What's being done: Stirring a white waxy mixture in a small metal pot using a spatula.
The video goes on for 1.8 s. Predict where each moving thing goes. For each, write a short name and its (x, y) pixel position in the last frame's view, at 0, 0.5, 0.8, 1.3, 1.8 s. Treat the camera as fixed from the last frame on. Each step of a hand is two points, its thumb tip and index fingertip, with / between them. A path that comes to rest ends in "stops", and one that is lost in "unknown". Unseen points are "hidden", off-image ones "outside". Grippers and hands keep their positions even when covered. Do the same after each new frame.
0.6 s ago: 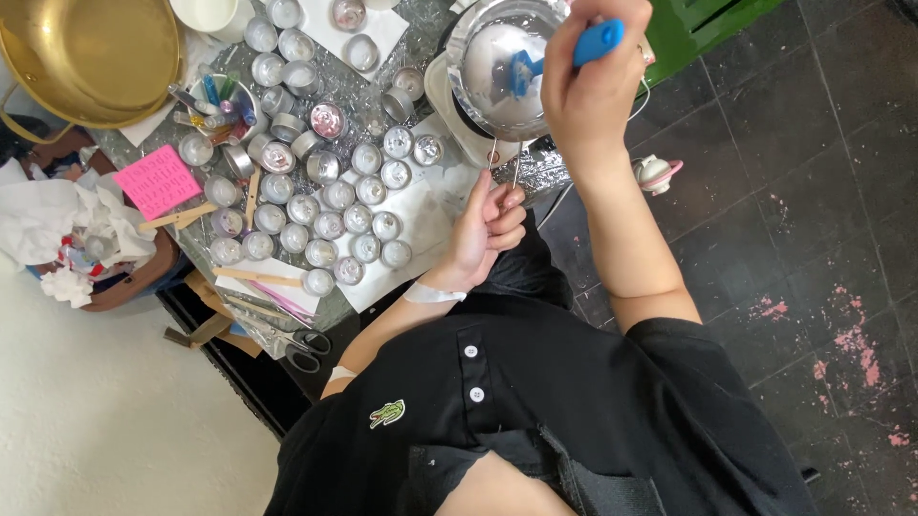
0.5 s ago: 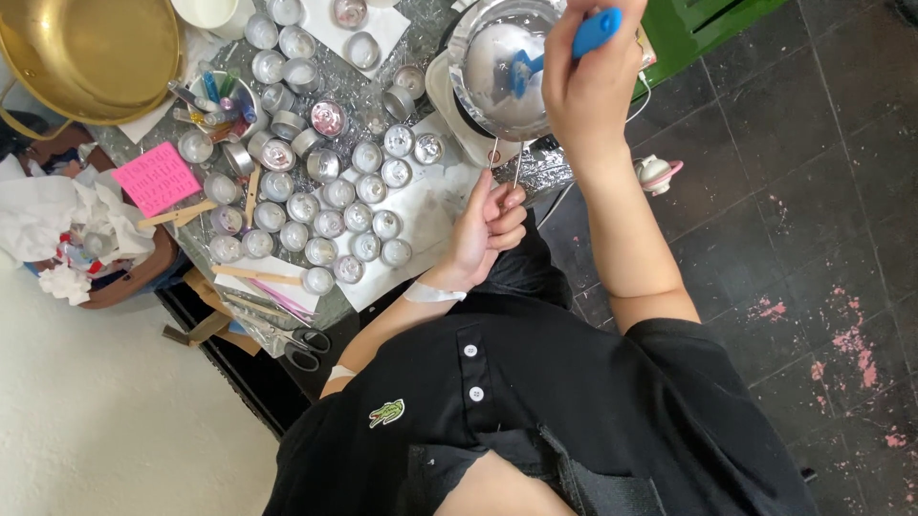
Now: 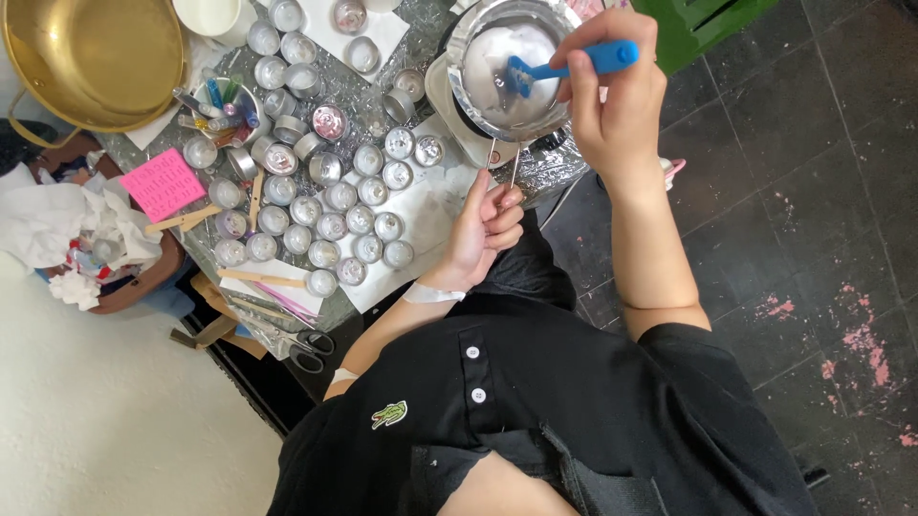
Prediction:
blue silicone spatula: (565, 67) (566, 77) (557, 74) (604, 62) (572, 51)
right hand: (577, 45)/(590, 41) (582, 37)/(608, 46) (567, 29)/(586, 43) (651, 27)/(660, 16) outside/(615, 1)

